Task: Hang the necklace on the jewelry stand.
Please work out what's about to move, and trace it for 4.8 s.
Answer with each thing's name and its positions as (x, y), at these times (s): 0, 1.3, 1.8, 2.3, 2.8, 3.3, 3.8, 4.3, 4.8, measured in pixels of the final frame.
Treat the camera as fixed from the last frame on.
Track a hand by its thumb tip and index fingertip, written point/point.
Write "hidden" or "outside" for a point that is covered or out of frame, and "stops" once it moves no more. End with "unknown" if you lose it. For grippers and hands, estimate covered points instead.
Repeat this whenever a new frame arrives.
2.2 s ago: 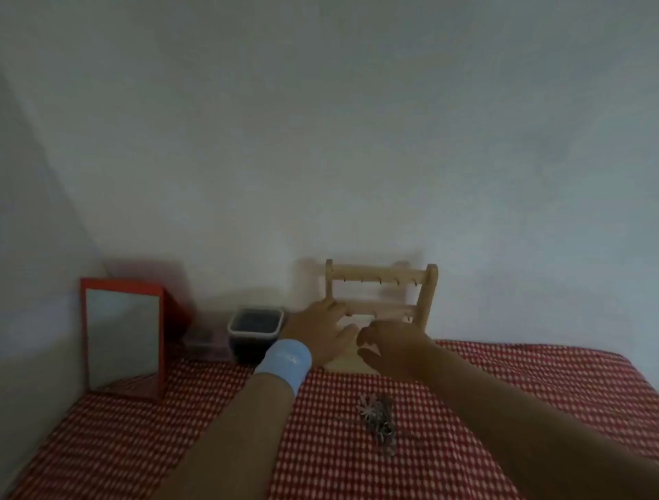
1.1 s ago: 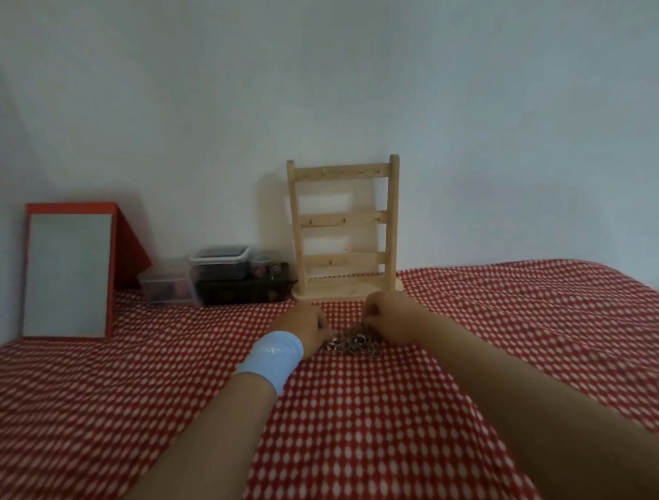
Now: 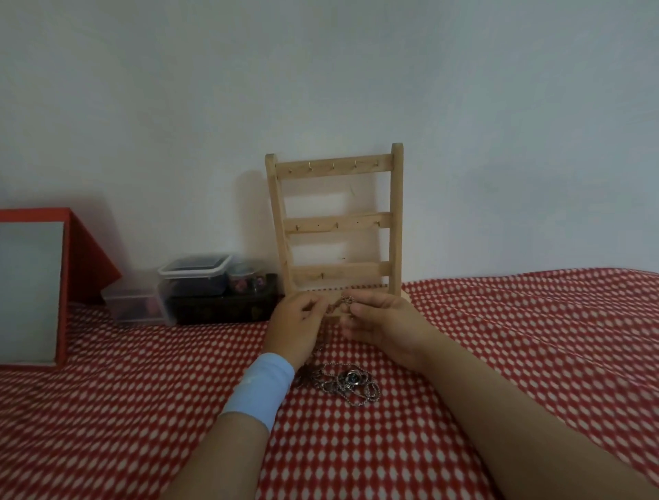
thin chain necklace: (343, 307) (328, 323) (336, 318) (331, 319) (327, 318) (327, 323) (327, 325) (333, 322) (323, 319)
left hand: (323, 299)/(331, 309) (334, 311)/(332, 300) (333, 305)/(342, 297) (333, 300)/(335, 303) (324, 294)/(328, 300) (340, 299)/(340, 296) (334, 303)/(336, 304) (338, 303)/(345, 301) (327, 292)/(337, 294)
right hand: (351, 311)/(339, 298) (336, 308)/(333, 313) (346, 290)/(340, 304) (341, 288)/(339, 307) (339, 294)/(339, 306) (337, 300)/(337, 301) (340, 301)/(337, 301) (347, 292)/(341, 313) (337, 284)/(331, 301)

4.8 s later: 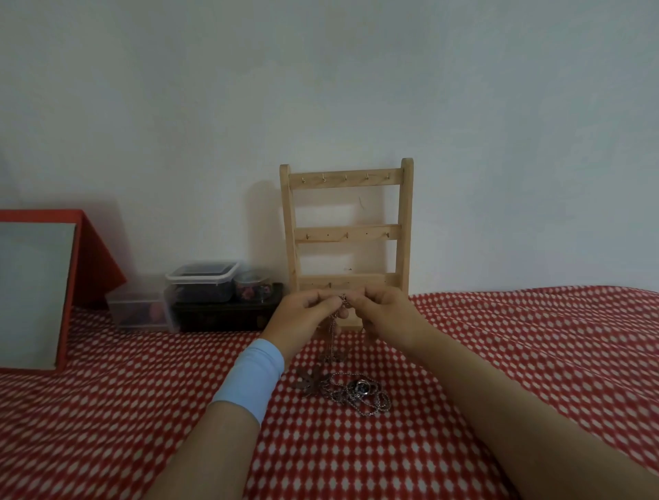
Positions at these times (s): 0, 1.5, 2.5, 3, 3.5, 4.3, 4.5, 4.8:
thin chain necklace: (337, 324) (341, 333) (344, 323) (338, 331) (337, 325) (342, 334) (352, 330) (341, 326)
left hand: (337, 299)/(348, 302) (338, 309)/(334, 334) (341, 299)/(350, 294) (338, 295)/(343, 314) (330, 290)/(339, 304) (341, 307)/(341, 313) (346, 295)/(348, 304) (335, 289)/(344, 299)
right hand: (347, 291)/(342, 308) (343, 310)/(344, 314) (352, 293)/(347, 309) (342, 306)/(337, 304) (341, 298)/(339, 309) (343, 311)/(341, 315) (349, 296)/(349, 312) (339, 299)/(337, 302)

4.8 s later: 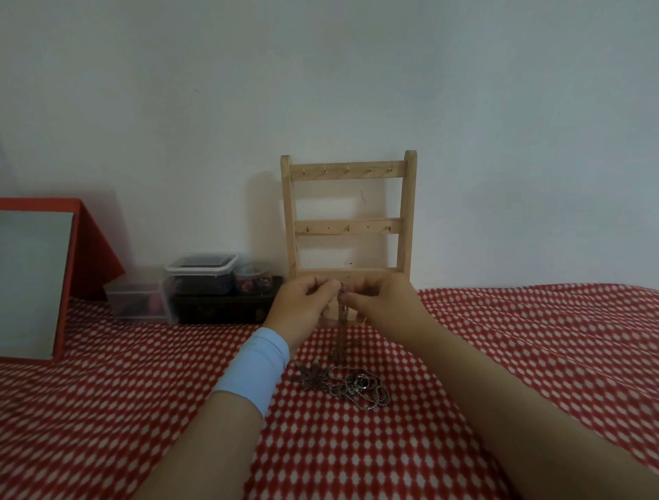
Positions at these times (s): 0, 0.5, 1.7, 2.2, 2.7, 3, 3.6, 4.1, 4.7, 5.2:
thin chain necklace: (341, 320) (340, 319) (347, 319) (345, 319) (349, 319) (352, 324) (345, 301) (331, 296) (340, 298) (334, 311)
left hand: (335, 282)/(344, 293) (332, 284)/(341, 298) (346, 291)/(348, 290) (337, 293)/(342, 287) (340, 292)/(343, 287) (336, 305)/(344, 307) (318, 257)/(319, 269) (311, 252)/(328, 251) (318, 281)/(318, 275) (304, 295)/(313, 299)
right hand: (339, 292)/(337, 296) (347, 288)/(341, 290) (346, 292)/(346, 295) (350, 282)/(357, 288) (346, 292)/(344, 305) (349, 300)/(344, 304) (352, 278)/(335, 290) (341, 297)/(331, 299) (343, 298)/(339, 304) (346, 310)/(339, 296)

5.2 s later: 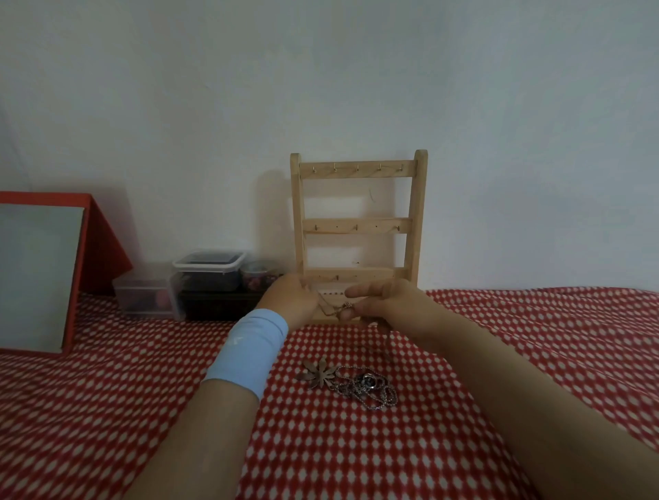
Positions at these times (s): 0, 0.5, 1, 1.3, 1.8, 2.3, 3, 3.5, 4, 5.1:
thin chain necklace: (342, 310) (341, 321) (343, 318) (347, 323) (345, 324) (349, 319) (350, 320) (357, 319) (352, 323) (349, 325)
left hand: (311, 294)/(321, 297) (348, 302)/(352, 310) (347, 296)/(352, 308) (348, 314)/(351, 306) (348, 314)/(350, 316) (351, 297)/(352, 296) (349, 291)/(357, 293) (349, 289)/(350, 286) (345, 293)/(350, 300) (349, 296)/(353, 308)
right hand: (354, 309)/(347, 295) (359, 302)/(355, 305) (348, 299)/(350, 309) (354, 304)/(354, 312) (351, 301)/(349, 305) (355, 292)/(352, 300) (354, 295)/(349, 299) (361, 289)/(353, 300) (355, 289)/(346, 304) (351, 314)/(353, 307)

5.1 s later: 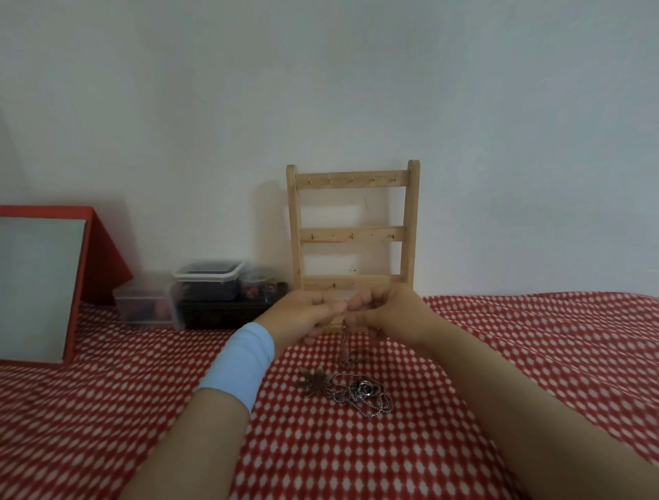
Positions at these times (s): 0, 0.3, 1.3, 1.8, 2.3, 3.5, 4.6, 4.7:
thin chain necklace: (345, 332) (345, 330) (336, 303) (345, 321) (334, 312) (340, 348) (337, 317) (336, 315)
left hand: (345, 304)/(349, 315) (340, 298)/(342, 310) (290, 274)/(294, 275) (320, 299)/(330, 283) (321, 297)/(328, 299) (343, 337)/(346, 334) (339, 317)/(343, 325) (320, 322)/(320, 334)
right hand: (347, 321)/(350, 315) (351, 320)/(349, 310) (370, 309)/(357, 320) (351, 294)/(344, 306) (355, 295)/(351, 299) (356, 335)/(347, 336) (374, 266)/(375, 273) (380, 264)/(385, 273)

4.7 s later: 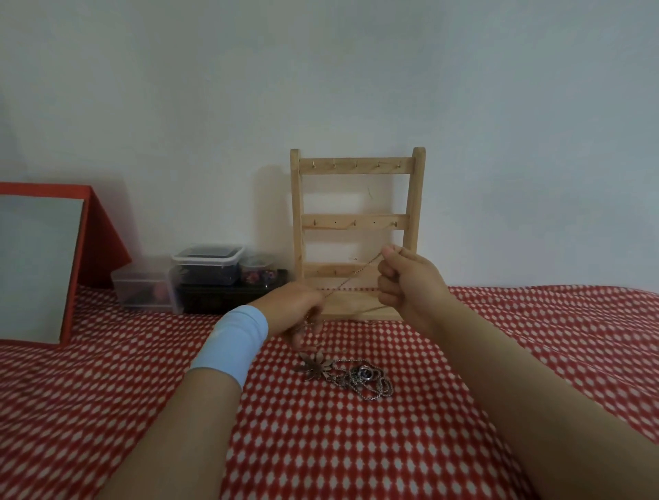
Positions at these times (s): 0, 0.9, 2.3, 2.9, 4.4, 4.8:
thin chain necklace: (338, 301) (339, 322) (343, 321) (348, 321) (339, 305) (336, 335)
left hand: (321, 308)/(321, 319) (331, 309)/(340, 304) (338, 290)/(339, 290) (341, 297)/(349, 293) (298, 287)/(300, 290) (255, 270)/(255, 271)
right hand: (383, 251)/(387, 260) (349, 308)/(337, 312) (341, 300)/(336, 302) (346, 305)/(343, 312) (384, 256)/(386, 279) (386, 273)/(394, 277)

